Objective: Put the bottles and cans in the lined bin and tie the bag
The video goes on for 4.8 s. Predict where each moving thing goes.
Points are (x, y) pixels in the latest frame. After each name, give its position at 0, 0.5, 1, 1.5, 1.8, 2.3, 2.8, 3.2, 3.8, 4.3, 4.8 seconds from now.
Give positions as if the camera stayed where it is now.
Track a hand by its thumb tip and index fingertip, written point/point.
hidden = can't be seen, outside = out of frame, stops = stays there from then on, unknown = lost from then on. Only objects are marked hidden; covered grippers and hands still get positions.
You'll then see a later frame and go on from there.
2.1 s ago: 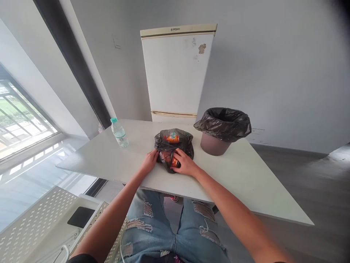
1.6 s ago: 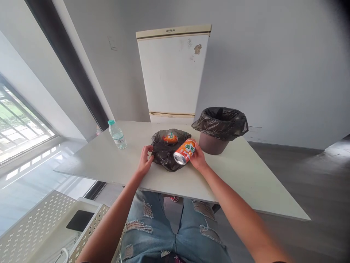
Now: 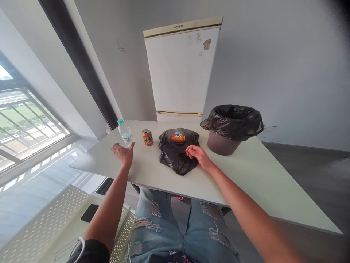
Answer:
clear plastic bottle with teal cap: (125, 134) (134, 127) stops
left hand: (134, 144)/(122, 143) (141, 136)/(135, 136) (146, 146)/(138, 141) (156, 139)/(149, 137) (152, 136)/(153, 136) (163, 141)/(163, 140) (165, 141)/(165, 140) (162, 139)/(161, 143) (164, 140)/(162, 144) (166, 140)/(166, 142) (167, 141)/(168, 143)
right hand: (188, 150)/(186, 152) (188, 151)/(187, 154) (189, 150)/(187, 153) (191, 149)/(191, 156) (192, 155)/(195, 159) (195, 156)/(196, 159) (194, 154)/(192, 152) (191, 154)/(192, 157) (189, 161)/(188, 163) (197, 153)/(195, 147) (196, 151)/(191, 145)

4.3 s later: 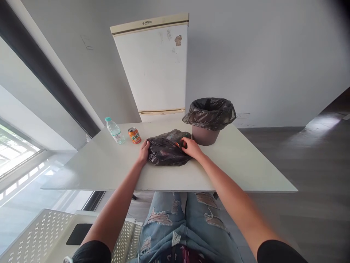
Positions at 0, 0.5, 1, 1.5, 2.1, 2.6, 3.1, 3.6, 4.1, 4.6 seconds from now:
black plastic bag: (167, 149) (168, 150) (168, 150) (168, 151) (167, 152) (169, 157) (162, 149) (165, 153) (167, 154) (175, 156)
orange soda can: (162, 135) (162, 135) (162, 135) (162, 135) (162, 135) (162, 135) (162, 135) (165, 151) (167, 151) (169, 151)
clear plastic bottle with teal cap: hidden hidden hidden (177, 141) (176, 142) (179, 141) (172, 159) (96, 150) stops
left hand: (150, 141)/(151, 143) (152, 141)/(153, 143) (152, 141)/(153, 142) (151, 141)/(152, 143) (150, 141)/(149, 143) (145, 140)/(149, 136) (172, 169)/(169, 162) (111, 156)/(94, 154) (107, 157)/(95, 155) (164, 159)/(162, 147)
right hand: (183, 148)/(180, 143) (182, 146)/(176, 141) (183, 146)/(181, 136) (182, 146)/(181, 137) (189, 134)/(190, 137) (197, 129)/(190, 132) (187, 143)/(179, 143) (171, 155)/(174, 148) (169, 154)/(172, 145) (171, 157)/(167, 147)

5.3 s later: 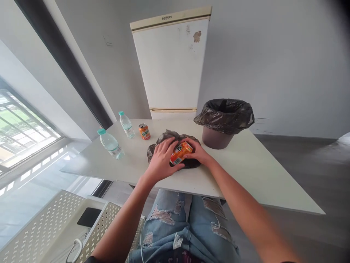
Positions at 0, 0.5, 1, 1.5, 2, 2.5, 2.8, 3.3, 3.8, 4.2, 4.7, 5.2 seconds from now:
black plastic bag: (174, 148) (174, 148) (177, 156) (177, 175) (168, 184) (185, 159) (182, 172) (177, 172) (181, 163) (179, 165) (167, 139) (175, 153)
orange soda can: (181, 152) (168, 148) (133, 148) stops
left hand: (178, 161)/(177, 143) (173, 156)/(166, 145) (140, 152)/(131, 148) (159, 161)/(157, 158) (151, 153)/(151, 151) (172, 159)/(175, 144) (157, 172)/(163, 171) (175, 167)/(174, 157) (173, 158)/(172, 150) (165, 154)/(168, 152) (173, 115)/(167, 99) (184, 158)/(188, 155)
right hand: (184, 156)/(182, 143) (184, 148)/(179, 144) (187, 153)/(191, 157) (176, 203)/(175, 195) (197, 161)/(198, 166) (189, 170)/(181, 169) (199, 186)/(198, 176) (198, 185)/(197, 185) (173, 153)/(174, 145) (184, 157)/(183, 149) (167, 121)/(173, 123) (181, 121)/(181, 124)

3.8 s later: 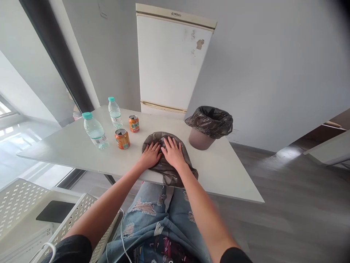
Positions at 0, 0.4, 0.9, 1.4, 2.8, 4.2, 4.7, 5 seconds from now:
black plastic bag: (170, 159) (168, 161) (171, 134) (174, 148) (164, 151) (163, 157) stops
left hand: (161, 154)/(161, 146) (155, 149)/(158, 147) (178, 113)/(173, 96) (176, 154)/(179, 152) (180, 163)/(184, 161) (167, 173)/(165, 169) (166, 175)/(165, 167) (159, 176)/(164, 175)
right hand: (163, 149)/(164, 141) (172, 154)/(172, 147) (168, 118)/(171, 120) (181, 120)/(180, 122) (194, 168)/(188, 166) (165, 155)/(167, 151) (168, 149)/(165, 146) (165, 185)/(161, 169)

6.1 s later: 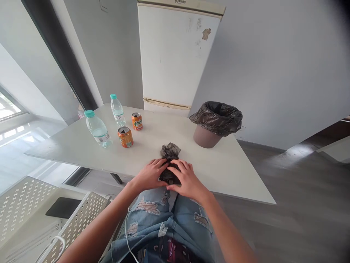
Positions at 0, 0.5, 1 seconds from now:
black plastic bag: (170, 165) (170, 160) (171, 156)
left hand: (168, 182)/(171, 164) (167, 157)/(169, 154) (167, 153)/(169, 154)
right hand: (167, 189)/(167, 171) (175, 160)/(172, 156) (174, 156)/(171, 155)

